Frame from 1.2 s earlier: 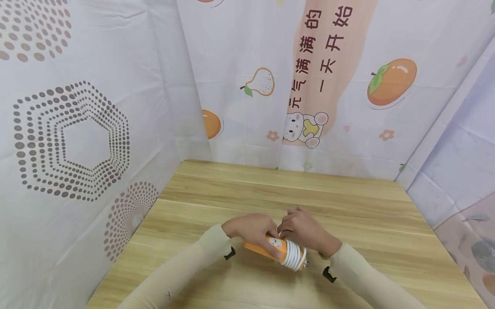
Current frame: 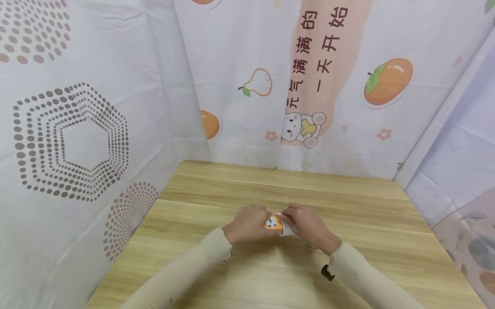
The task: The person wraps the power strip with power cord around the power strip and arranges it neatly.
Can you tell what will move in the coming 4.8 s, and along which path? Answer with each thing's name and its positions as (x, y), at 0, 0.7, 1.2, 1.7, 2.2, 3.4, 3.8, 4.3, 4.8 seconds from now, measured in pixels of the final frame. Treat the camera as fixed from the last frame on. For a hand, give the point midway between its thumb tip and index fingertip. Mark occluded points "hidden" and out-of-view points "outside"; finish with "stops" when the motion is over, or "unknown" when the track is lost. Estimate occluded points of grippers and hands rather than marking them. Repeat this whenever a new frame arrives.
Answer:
orange power strip with white cord: (275, 224) (266, 207) (264, 202) (265, 206) (267, 206) (272, 237) (278, 243) (276, 240) hidden
left hand: (273, 233) (265, 212) (264, 208) (265, 208) (268, 204) (274, 241) (272, 250) (271, 249) unknown
right hand: (279, 220) (278, 215) (280, 218) (280, 219) (276, 220) (274, 235) stops

